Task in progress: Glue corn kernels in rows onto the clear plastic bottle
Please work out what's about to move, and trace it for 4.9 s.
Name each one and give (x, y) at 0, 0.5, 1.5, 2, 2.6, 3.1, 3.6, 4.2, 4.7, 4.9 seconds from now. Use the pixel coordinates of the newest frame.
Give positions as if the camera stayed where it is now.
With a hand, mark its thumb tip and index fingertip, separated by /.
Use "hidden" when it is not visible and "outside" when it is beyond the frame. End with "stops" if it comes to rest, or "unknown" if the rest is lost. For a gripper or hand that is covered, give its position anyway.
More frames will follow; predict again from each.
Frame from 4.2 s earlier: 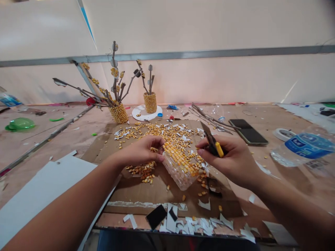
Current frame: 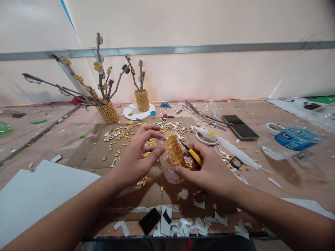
clear plastic bottle with rows of corn kernels: (172, 159) (173, 159) (170, 159) (173, 161) (172, 167) (171, 167) (174, 166) (180, 164) (175, 171) (175, 171)
yellow utility knife: (194, 155) (195, 155) (192, 159) (194, 155) (192, 156) (192, 156) (191, 152) (197, 140) (199, 148) (199, 148)
left hand: (164, 147)/(165, 142) (164, 147)/(165, 142) (163, 144)/(165, 139) (166, 146)/(168, 140) (167, 148)/(167, 144) (168, 147)/(166, 143) (167, 149)/(167, 141) (172, 151)/(169, 144) (172, 153)/(165, 150) (172, 154)/(168, 146)
right hand: (175, 168)/(187, 161) (177, 169)/(184, 159) (179, 177)/(179, 161) (177, 166)/(184, 159) (175, 167)/(182, 161) (177, 168)/(185, 164) (179, 161)/(185, 166) (194, 144)/(196, 143) (207, 131)/(209, 130) (204, 135)/(207, 134)

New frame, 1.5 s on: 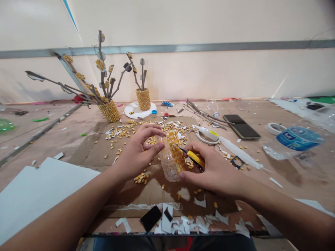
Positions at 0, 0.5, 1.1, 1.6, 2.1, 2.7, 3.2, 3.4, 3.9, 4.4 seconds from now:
clear plastic bottle with rows of corn kernels: (172, 157) (175, 159) (174, 165) (172, 165) (176, 164) (181, 162) (176, 169) (176, 169) (174, 169) (173, 168)
yellow utility knife: (194, 157) (196, 153) (193, 154) (194, 155) (193, 151) (198, 139) (200, 147) stops
small white glue bottle: (208, 132) (208, 132) (208, 132) (208, 132) (208, 132) (208, 133) (207, 133) (207, 132) (216, 135) (220, 178)
left hand: (164, 142)/(166, 137) (167, 144)/(169, 138) (169, 146)/(169, 142) (169, 145)/(168, 141) (168, 147)/(168, 139) (174, 149)/(171, 142) (173, 151)/(166, 148) (173, 152)/(169, 144) (170, 156)/(167, 148) (168, 158)/(167, 149)
right hand: (180, 175)/(180, 160) (179, 164)/(185, 157) (176, 165)/(183, 159) (179, 166)/(186, 162) (180, 159)/(186, 164) (196, 143)/(198, 141) (208, 130)/(210, 129) (205, 133)/(208, 133) (212, 135)/(208, 135) (199, 175)/(218, 178)

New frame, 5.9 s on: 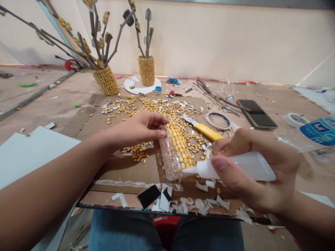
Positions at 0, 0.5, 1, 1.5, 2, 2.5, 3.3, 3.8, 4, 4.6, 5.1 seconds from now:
clear plastic bottle with rows of corn kernels: (175, 151) (176, 151) (176, 151) (176, 152) (176, 151) (172, 150) (172, 145) (172, 145) (174, 145) (175, 145) (177, 146)
small white glue bottle: (238, 168) (237, 169) (238, 169) (242, 169) (252, 165) (227, 105) (224, 112) (230, 113) (229, 113) (232, 111) (232, 111)
left hand: (170, 139)/(170, 128) (170, 139)/(170, 128) (170, 140)/(170, 128) (169, 140)/(170, 129) (170, 139)/(169, 129) (170, 136)/(174, 122) (171, 131)/(171, 118) (170, 131)/(171, 118) (170, 130)/(170, 119) (174, 131)/(169, 121) (172, 128)/(168, 121)
right hand: (206, 159)/(236, 175) (203, 161)/(237, 176) (206, 160)/(241, 175) (209, 162)/(244, 175) (217, 157)/(241, 172) (224, 109)/(220, 99) (219, 115)/(221, 110) (229, 117)/(232, 113) (229, 119)/(234, 114) (209, 156)/(210, 166) (226, 169)/(229, 174)

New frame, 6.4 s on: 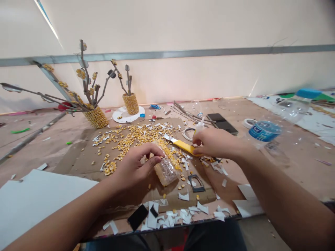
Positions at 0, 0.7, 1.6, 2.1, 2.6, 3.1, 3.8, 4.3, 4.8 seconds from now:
yellow utility knife: (183, 146) (192, 148) (214, 144) (223, 139) (176, 157) (177, 157) (177, 158) (180, 141) (170, 144)
left hand: (161, 156)/(162, 161) (159, 160)/(159, 165) (157, 158)/(158, 163) (157, 157)/(157, 162) (153, 154)/(151, 159) (152, 160)/(150, 165) (147, 166)/(147, 173) (154, 161)/(151, 166) (167, 165)/(162, 172)
right hand: (196, 152)/(199, 151) (201, 157)/(200, 151) (212, 146)/(217, 153) (219, 141)/(221, 147) (171, 165)/(185, 159) (173, 162)/(187, 158) (172, 157)/(186, 153) (176, 142)/(186, 144) (167, 165)/(158, 169)

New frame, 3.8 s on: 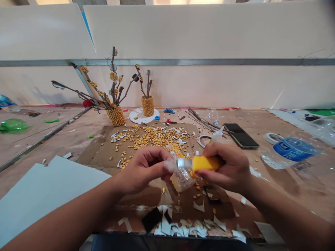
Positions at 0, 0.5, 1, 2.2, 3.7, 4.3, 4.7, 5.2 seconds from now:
clear plastic bottle with rows of corn kernels: (181, 173) (181, 173) (181, 173) (168, 139) (171, 143) stops
yellow utility knife: (200, 163) (197, 147) stops
left hand: (175, 167)/(170, 174) (179, 163)/(172, 167) (193, 169)/(184, 175) (160, 139)/(149, 135) (162, 143)/(151, 138) (163, 143)/(152, 139) stops
right hand: (194, 162)/(209, 160) (192, 147)/(203, 150) (191, 168)/(184, 171) (190, 158)/(193, 157) (187, 159)/(192, 162) (189, 158)/(195, 163) (188, 157)/(198, 166) (189, 156)/(199, 168)

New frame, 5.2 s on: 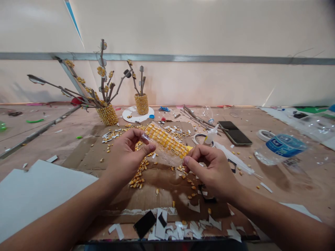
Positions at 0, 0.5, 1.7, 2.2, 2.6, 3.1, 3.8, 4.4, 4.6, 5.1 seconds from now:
clear plastic bottle with rows of corn kernels: (166, 144) (165, 156) (172, 174) (172, 175) (172, 175) (173, 175) (172, 176) (172, 174) (172, 172) (173, 175)
yellow utility knife: (189, 149) (189, 149) (196, 141) (203, 127) (245, 113) (195, 140) (192, 146) (200, 154) stops
left hand: (157, 144)/(146, 141) (157, 147)/(150, 142) (166, 157)/(164, 155) (166, 157)/(164, 153) (166, 157)/(164, 153) (167, 157)/(165, 154) (167, 157)/(165, 155) (164, 154)/(158, 156) (163, 153)/(156, 155) (163, 154)/(156, 157)
right hand: (184, 157)/(194, 169) (195, 140)/(203, 155) (196, 144)/(196, 145) (201, 128)/(201, 135) (240, 115)/(230, 116) (190, 141)/(190, 143) (187, 149)/(191, 150) (225, 117)/(228, 122) (220, 134)/(221, 132) (203, 136)/(209, 132)

